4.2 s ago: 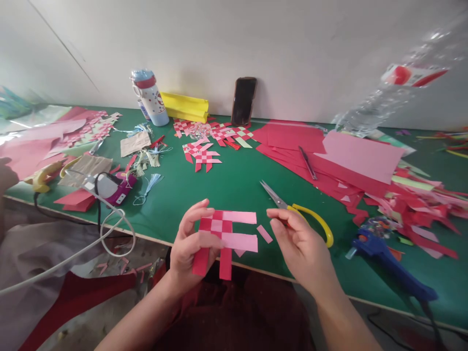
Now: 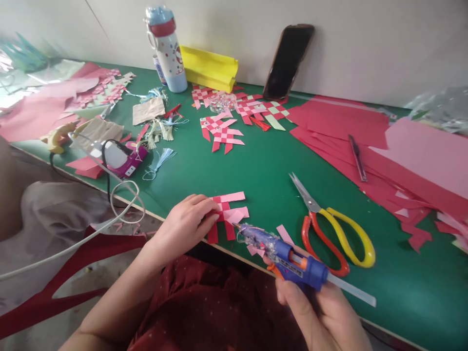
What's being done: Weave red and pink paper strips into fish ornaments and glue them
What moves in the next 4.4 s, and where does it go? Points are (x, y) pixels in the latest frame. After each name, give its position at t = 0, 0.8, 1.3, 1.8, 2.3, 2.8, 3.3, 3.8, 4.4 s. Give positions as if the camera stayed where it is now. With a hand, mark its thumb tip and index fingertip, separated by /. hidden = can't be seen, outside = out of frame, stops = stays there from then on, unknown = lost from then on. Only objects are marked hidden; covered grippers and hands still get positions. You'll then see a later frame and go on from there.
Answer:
red and pink woven paper fish: (222, 213) (234, 213) (235, 223) (234, 219) (226, 215) (225, 213) (221, 212) stops
blue hot glue gun: (282, 257) (331, 269) (367, 278) (342, 268) (274, 251) (263, 239) (264, 239) (263, 236) (265, 234)
curled pink paper scrap: hidden hidden (235, 206) (323, 194) stops
left hand: (216, 213)/(219, 215) (239, 214)/(232, 213) (257, 203)/(255, 207) (241, 212)/(239, 202) (221, 220)/(219, 214) (217, 214)/(217, 216) stops

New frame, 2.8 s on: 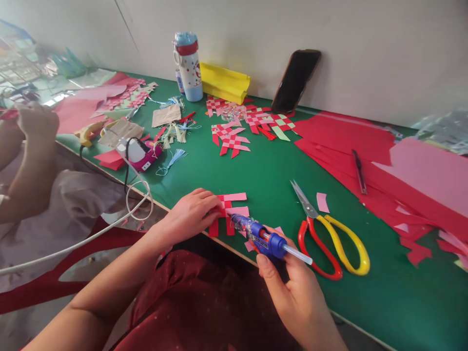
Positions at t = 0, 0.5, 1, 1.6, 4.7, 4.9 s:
red and pink woven paper fish: (227, 210) (224, 208) (223, 208) (223, 208) (234, 205) (271, 192)
blue hot glue gun: (262, 239) (265, 242) (266, 239) (268, 238) outside outside
left hand: (220, 210)/(220, 212) (220, 208)/(219, 214) (220, 207)/(220, 213) (219, 207)/(220, 213) (228, 198)/(227, 187) (264, 184)/(257, 165)
right hand: (261, 254)/(258, 230) (258, 255)/(256, 236) (253, 245)/(252, 228) (254, 247)/(254, 227) (373, 258)/(384, 229) (312, 220)/(308, 193)

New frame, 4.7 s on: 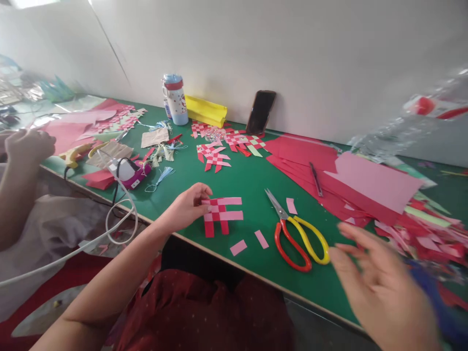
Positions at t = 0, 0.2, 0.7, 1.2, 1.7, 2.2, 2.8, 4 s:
red and pink woven paper fish: (217, 212) (244, 197) (258, 197) (255, 207) (259, 189) (254, 189) (253, 190) (239, 171)
left hand: (212, 206)/(211, 197) (238, 191)/(234, 177) (264, 187)/(258, 194) (264, 192)/(258, 204) (263, 193)/(264, 194) (262, 195)/(256, 185) (257, 177)/(257, 182) (243, 166)/(238, 173)
right hand: (319, 241)/(326, 219) (274, 215)/(273, 197) (269, 187)/(267, 189) (270, 187)/(270, 198) (271, 187)/(272, 184) (265, 189)/(267, 181) (270, 196)/(261, 191) (365, 212)/(359, 210)

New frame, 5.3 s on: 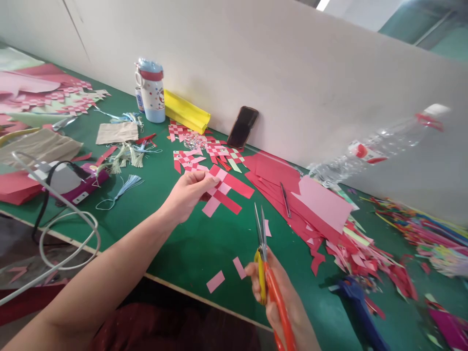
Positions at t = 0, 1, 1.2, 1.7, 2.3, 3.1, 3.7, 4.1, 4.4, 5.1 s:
red and pink woven paper fish: (219, 187) (225, 196) (224, 196) (223, 196) (219, 185) (220, 189) (218, 182) (222, 181) (223, 185) (226, 191)
scissors with orange and yellow handles: (265, 265) (249, 250) (249, 248) (248, 250) (240, 259) (239, 255) (257, 259) (258, 263) (247, 257) (245, 246)
left hand: (220, 178)/(211, 190) (227, 187)/(217, 199) (228, 188)/(217, 200) (227, 188)/(215, 199) (221, 176)/(210, 190) (223, 181)/(211, 195) (219, 178)/(212, 188) (221, 180)/(212, 187) (224, 183)/(214, 189) (227, 191)/(223, 194)
right hand: (263, 293)/(258, 247) (255, 266)/(247, 238) (250, 264)/(244, 238) (244, 264)/(245, 242) (240, 282)/(239, 247) (232, 273)/(237, 247) (253, 276)/(253, 249) (255, 285)/(255, 252) (245, 281)/(244, 246) (250, 268)/(242, 238)

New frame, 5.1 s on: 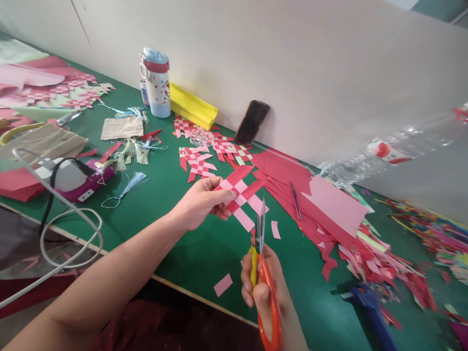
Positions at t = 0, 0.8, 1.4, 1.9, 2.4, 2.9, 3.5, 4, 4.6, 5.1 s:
red and pink woven paper fish: (238, 193) (234, 190) (234, 180) (234, 184) (230, 186) (230, 199) (240, 221) (234, 228) (212, 199) (205, 199)
scissors with orange and yellow handles: (260, 255) (262, 257) (253, 264) (253, 261) (268, 253) (278, 248) (281, 261) stops
left hand: (239, 193)/(233, 195) (237, 189)/(231, 192) (236, 181)/(226, 187) (236, 184)/(226, 191) (232, 187)/(226, 189) (234, 191)/(227, 198) (249, 199)/(241, 216) (242, 209)/(235, 214) (213, 187)/(209, 193) (210, 184)/(216, 178)
right hand: (265, 279)/(253, 243) (259, 272)/(254, 248) (252, 282)/(246, 250) (253, 285)/(246, 248) unknown

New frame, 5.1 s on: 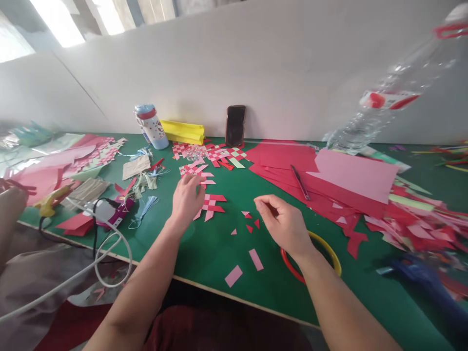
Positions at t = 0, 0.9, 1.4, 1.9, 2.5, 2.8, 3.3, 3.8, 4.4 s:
scissors with orange and yellow handles: (301, 249) (292, 238) (295, 246) (280, 251) (297, 205) stops
pink rectangular paper scrap: (233, 276) (233, 276) (233, 276) (233, 276) (233, 276) (233, 276) (233, 276) (233, 276) (230, 259)
curled pink paper scrap: (278, 215) (278, 215) (278, 215) (278, 215) (278, 215) (274, 215) (247, 229) (245, 241) hidden
small triangular paper offcuts: (249, 222) (249, 222) (249, 222) (249, 222) (249, 222) (249, 222) (243, 224) (240, 243) (240, 243)
left hand: (203, 189)/(209, 184) (262, 284)/(258, 247) (262, 263)/(259, 222) (246, 230)/(252, 238) (236, 282)/(242, 248) (231, 267)/(235, 244) (232, 258)/(228, 231) (230, 257)/(230, 235) (218, 255)/(227, 233)
right hand: (259, 202)/(256, 205) (304, 253)/(301, 234) (297, 262)/(300, 233) (284, 262)/(287, 234) (302, 209)/(304, 200) (274, 213)/(279, 204) (246, 224)/(243, 208) (264, 220)/(263, 204) (226, 266)/(224, 239)

